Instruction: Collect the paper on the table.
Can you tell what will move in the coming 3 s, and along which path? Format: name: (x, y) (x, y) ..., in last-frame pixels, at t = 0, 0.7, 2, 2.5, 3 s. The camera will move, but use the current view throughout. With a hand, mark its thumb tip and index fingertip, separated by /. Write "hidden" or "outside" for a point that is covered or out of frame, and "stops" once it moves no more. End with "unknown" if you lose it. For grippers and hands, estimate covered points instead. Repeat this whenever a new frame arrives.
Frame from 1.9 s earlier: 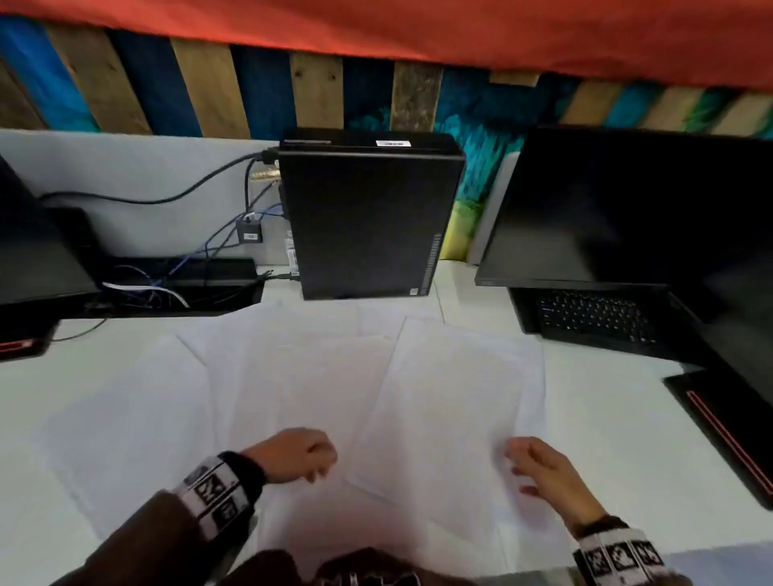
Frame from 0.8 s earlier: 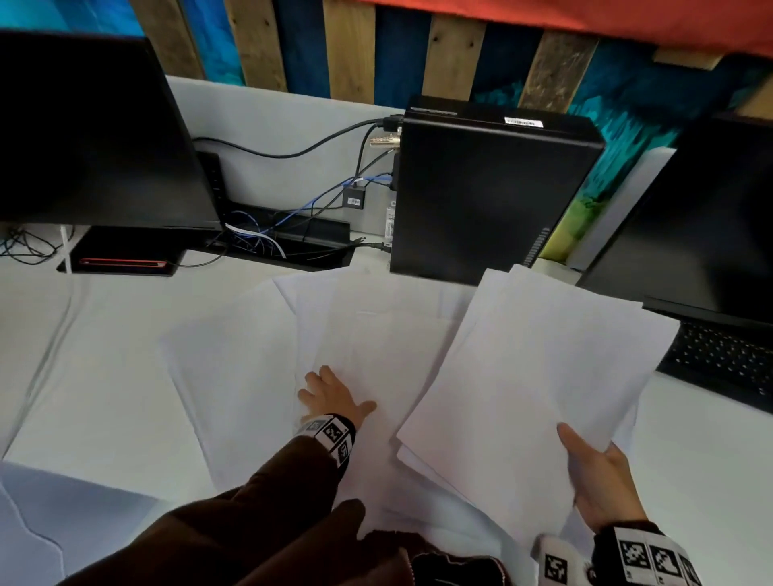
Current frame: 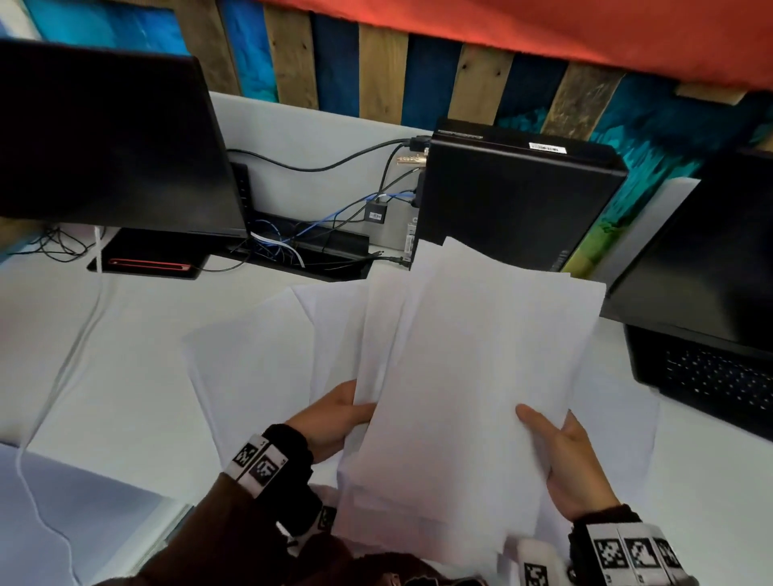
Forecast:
stack of white paper sheets: (465, 399) (514, 395) (234, 387) (142, 430) (51, 473)
left hand: (396, 409)/(409, 397) (339, 375)/(304, 365) (82, 418)/(161, 413) unknown
right hand: (516, 406)/(521, 388) (534, 427)/(531, 411) (310, 355)/(302, 332) (298, 382)/(343, 349) (312, 392)/(315, 384)

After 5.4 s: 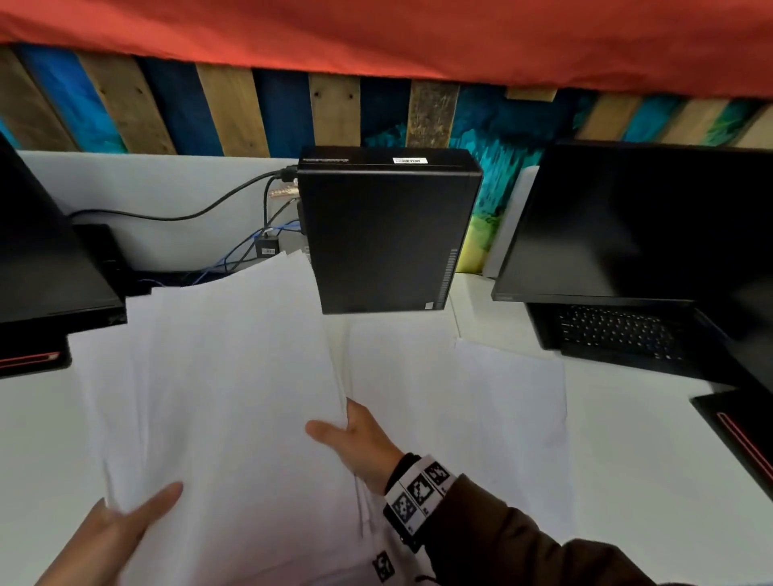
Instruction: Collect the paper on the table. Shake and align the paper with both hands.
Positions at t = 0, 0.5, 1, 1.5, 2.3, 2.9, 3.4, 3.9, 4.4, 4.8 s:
stack of white paper sheets: (223, 429) (253, 418) (279, 408) (407, 403) (732, 503) (467, 436) (339, 353) (306, 377) (297, 360) (285, 233)
right hand: (311, 420)/(308, 402) (430, 428)/(468, 413) (438, 423)/(429, 411) (500, 407)/(463, 415) outside (539, 449)/(533, 435) (408, 396)/(412, 329) (348, 406)/(356, 381) (347, 388)/(357, 361) (343, 303)/(351, 278)

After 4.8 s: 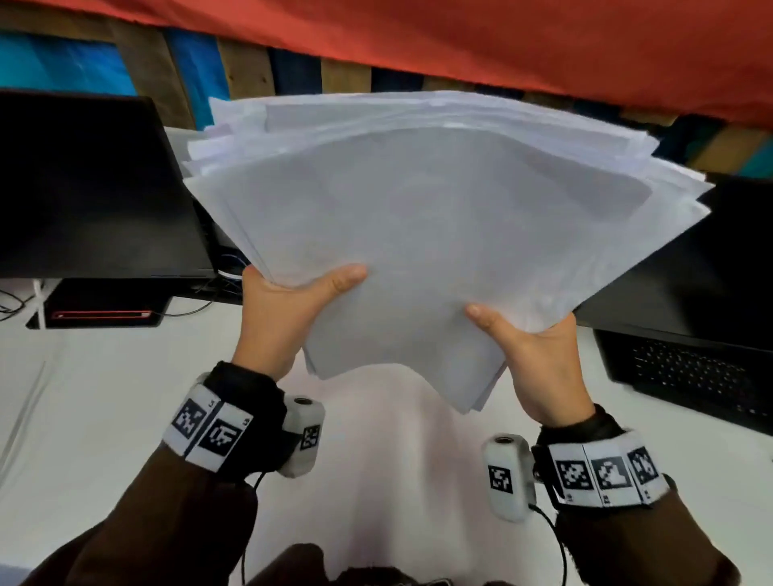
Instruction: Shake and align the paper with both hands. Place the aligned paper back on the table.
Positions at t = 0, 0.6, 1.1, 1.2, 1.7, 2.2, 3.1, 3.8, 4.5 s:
stack of white paper sheets: (429, 236) (409, 364) (403, 366) (403, 362) (402, 367) (388, 349) (405, 296) (392, 381) (388, 380)
left hand: (358, 277)/(332, 245) (345, 279)/(341, 311) (328, 267)/(343, 269) (327, 265)/(342, 265) (413, 343)/(435, 259) (286, 318)/(292, 316) (299, 316)/(287, 295) (298, 330)/(315, 341) (382, 348)/(381, 335)
right hand: (469, 310)/(487, 287) (491, 304)/(491, 341) (498, 298)/(485, 328) (490, 296)/(475, 318) (440, 320)/(440, 298) (494, 372)/(485, 351) (501, 333)/(523, 303) (497, 358)/(480, 377) (445, 346)/(439, 334)

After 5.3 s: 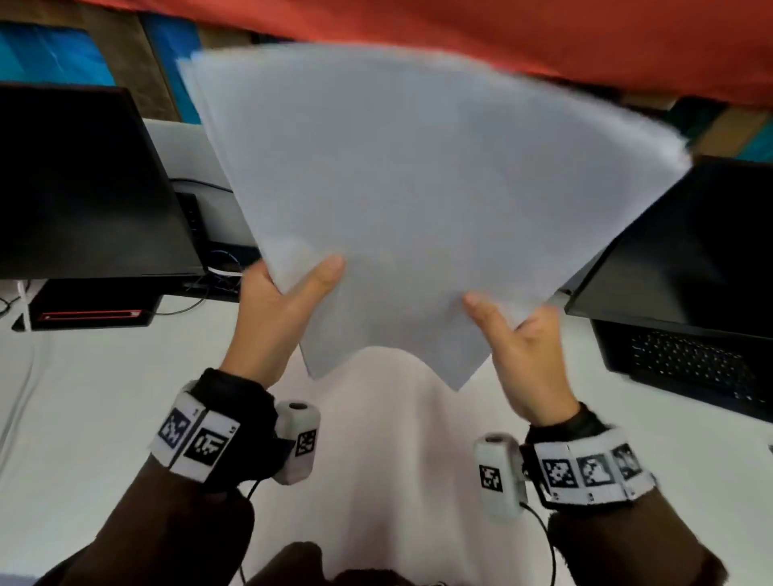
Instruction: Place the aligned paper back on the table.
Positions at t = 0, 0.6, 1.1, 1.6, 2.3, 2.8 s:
stack of white paper sheets: (417, 205) (415, 237) (398, 337) (392, 349) (394, 343) (255, 364)
left hand: (340, 263)/(334, 250) (354, 281)/(344, 264) (354, 321)/(352, 317) (323, 277)/(331, 310) (338, 371)/(341, 364) (186, 378)/(181, 379)
right hand: (465, 298)/(458, 287) (461, 304)/(465, 288) (456, 335)/(447, 337) (488, 300)/(461, 295) (429, 384)/(431, 374) (289, 394)/(282, 383)

